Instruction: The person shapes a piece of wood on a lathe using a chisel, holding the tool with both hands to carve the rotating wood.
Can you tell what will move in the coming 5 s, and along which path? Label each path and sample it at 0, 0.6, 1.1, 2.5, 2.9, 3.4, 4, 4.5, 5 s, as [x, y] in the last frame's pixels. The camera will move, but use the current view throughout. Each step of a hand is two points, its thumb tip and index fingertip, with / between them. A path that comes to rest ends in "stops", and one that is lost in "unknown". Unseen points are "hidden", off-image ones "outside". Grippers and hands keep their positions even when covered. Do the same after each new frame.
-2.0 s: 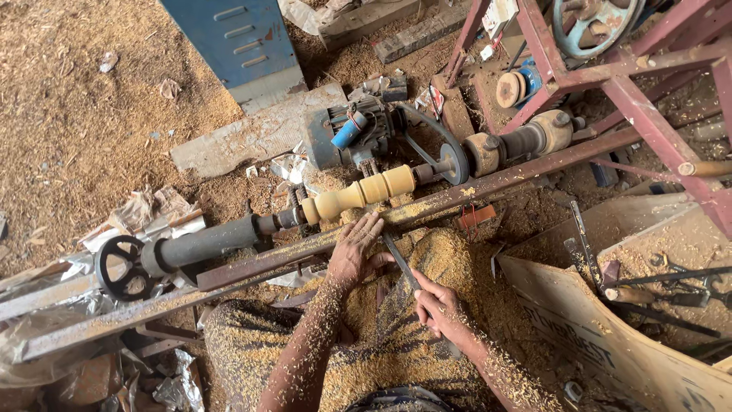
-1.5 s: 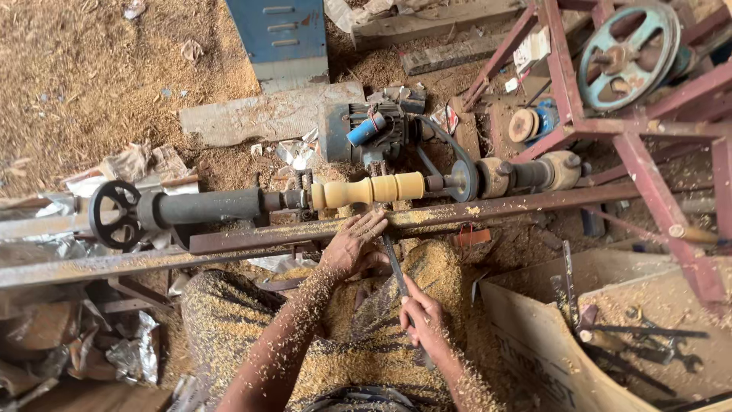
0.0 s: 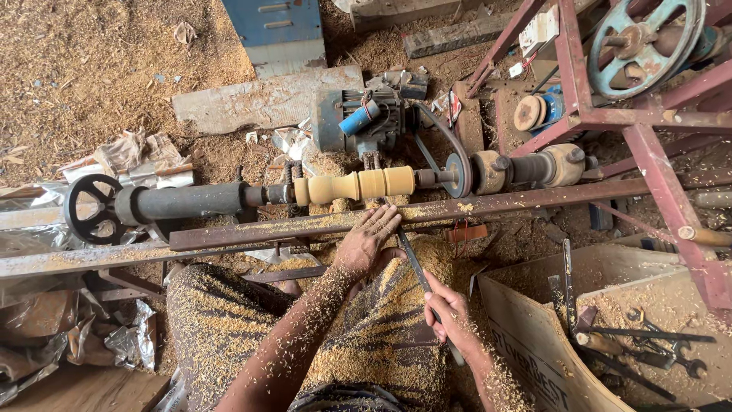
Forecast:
long metal chisel: [423, 282] [418, 286] [418, 288] [421, 280] [421, 283] [415, 283] [401, 286] [398, 289] [405, 285]
left hand: [406, 261]/[397, 213] [403, 261]/[400, 213] [401, 262]/[399, 214] [402, 258]/[396, 212] [402, 259]/[398, 214] [399, 259]/[397, 213] [391, 262]/[396, 215] [388, 264]/[396, 217] [394, 259]/[396, 215]
right hand: [428, 297]/[426, 271] [421, 301]/[421, 274] [422, 300]/[421, 273] [424, 293]/[422, 268] [424, 298]/[422, 271] [418, 298]/[419, 272] [401, 301]/[407, 276] [398, 303]/[405, 276] [407, 300]/[412, 273]

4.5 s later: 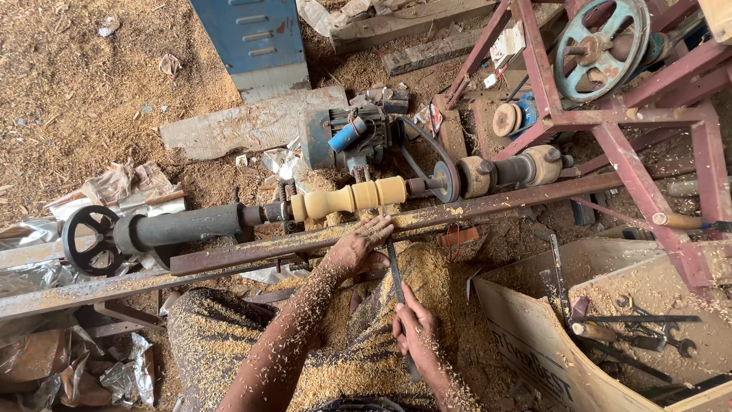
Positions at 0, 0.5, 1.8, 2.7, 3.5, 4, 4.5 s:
long metal chisel: [399, 293] [406, 289] [430, 282] [427, 281] [404, 289] [399, 292] [406, 292]
left hand: [388, 269]/[393, 223] [393, 264]/[393, 221] [408, 259]/[396, 220] [404, 260]/[396, 219] [390, 262]/[389, 222] [383, 265]/[384, 224] [391, 260]/[392, 221]
right hand: [400, 306]/[405, 281] [409, 303]/[412, 277] [436, 293]/[430, 269] [432, 294]/[427, 270] [407, 304]/[407, 279] [403, 307]/[405, 280] [408, 304]/[411, 278]

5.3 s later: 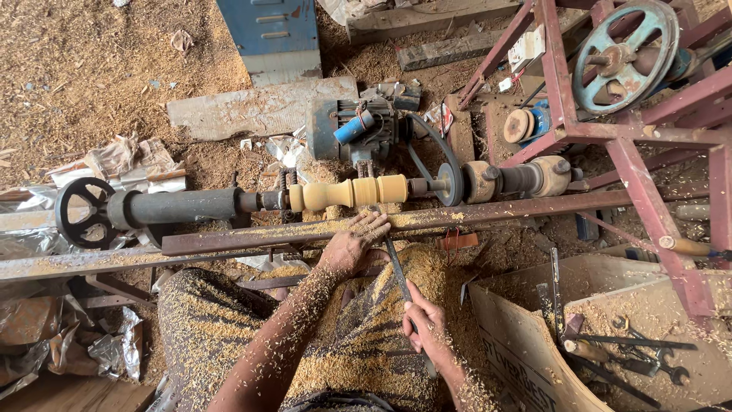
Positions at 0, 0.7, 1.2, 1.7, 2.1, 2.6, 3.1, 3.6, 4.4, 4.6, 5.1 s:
long metal chisel: [405, 291] [405, 289] [402, 288] [423, 275] [428, 277] [425, 280] [418, 285] [410, 290] [364, 300] [355, 301] [345, 300]
left hand: [387, 260]/[390, 222] [387, 259]/[387, 220] [386, 257]/[387, 219] [397, 252]/[391, 217] [401, 252]/[392, 217] [400, 252]/[394, 216] [394, 251]/[394, 216] [391, 255]/[392, 218] [354, 270]/[361, 229] [348, 268]/[356, 228] [342, 264]/[354, 228]
right hand: [408, 307]/[411, 280] [407, 308]/[408, 283] [407, 303]/[409, 276] [428, 291]/[423, 267] [436, 290]/[429, 265] [430, 292]/[425, 268] [422, 299]/[421, 273] [412, 304]/[412, 278] [365, 316]/[373, 287] [356, 315]/[365, 288] [344, 313]/[357, 288]

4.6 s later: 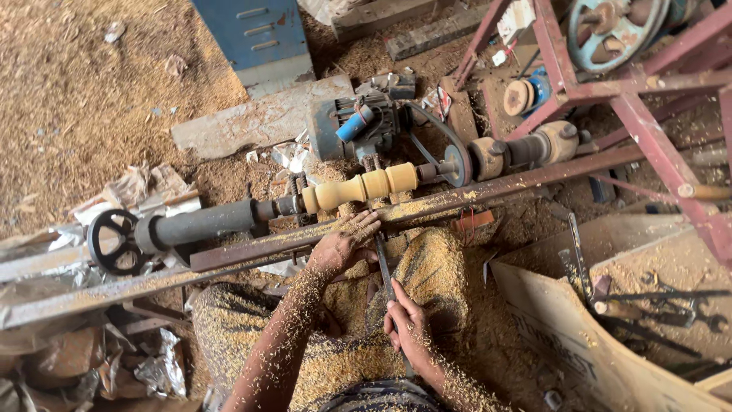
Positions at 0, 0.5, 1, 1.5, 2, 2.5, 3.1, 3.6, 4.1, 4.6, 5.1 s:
long metal chisel: [389, 291] [379, 292] [379, 288] [383, 290] [392, 286] [392, 290] [437, 294] [452, 272] [443, 273] [451, 274] [456, 269]
left hand: [376, 260]/[377, 221] [369, 257]/[376, 220] [369, 253]/[376, 217] [369, 255]/[374, 216] [372, 251]/[373, 214] [373, 255]/[374, 217] [372, 278]/[366, 278] [430, 249]/[422, 207] [429, 250]/[421, 204] [432, 249]/[424, 203] [434, 240]/[423, 199]
right hand: [392, 304]/[396, 277] [380, 305]/[388, 279] [379, 302]/[387, 276] [384, 301]/[390, 274] [392, 298]/[396, 271] [392, 299]/[394, 272] [439, 307]/[442, 280] [456, 284]/[452, 258] [447, 286]/[445, 262] [454, 286]/[450, 263] [460, 281]/[455, 257]

